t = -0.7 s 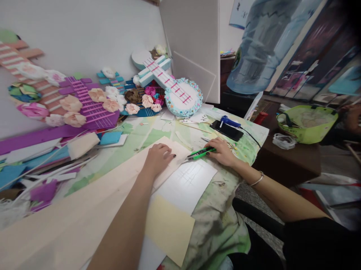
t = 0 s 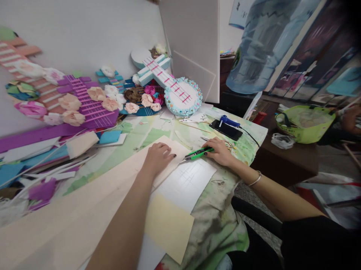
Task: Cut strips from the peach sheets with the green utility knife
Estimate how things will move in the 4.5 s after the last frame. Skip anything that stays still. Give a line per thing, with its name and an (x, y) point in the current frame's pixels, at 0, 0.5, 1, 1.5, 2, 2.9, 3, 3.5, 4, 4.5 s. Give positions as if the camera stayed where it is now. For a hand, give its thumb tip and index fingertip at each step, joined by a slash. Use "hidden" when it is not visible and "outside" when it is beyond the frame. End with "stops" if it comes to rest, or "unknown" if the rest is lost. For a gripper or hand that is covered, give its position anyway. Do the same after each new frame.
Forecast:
small cut piece of peach sheet: (177, 151) (177, 151) (177, 151) (177, 151) (177, 151) (172, 152) (173, 151) (163, 146) (144, 136) (144, 136)
left hand: (173, 154)/(171, 153) (173, 154)/(171, 153) (173, 154)/(171, 153) (173, 154)/(171, 153) (173, 154)/(171, 153) (166, 151)/(162, 148) (165, 150)/(161, 148) (155, 138)/(151, 137) (137, 128)/(133, 124) (144, 164)/(137, 162)

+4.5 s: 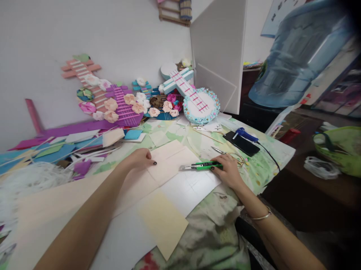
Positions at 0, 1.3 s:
right hand: (212, 165)/(210, 163) (202, 164)/(199, 161)

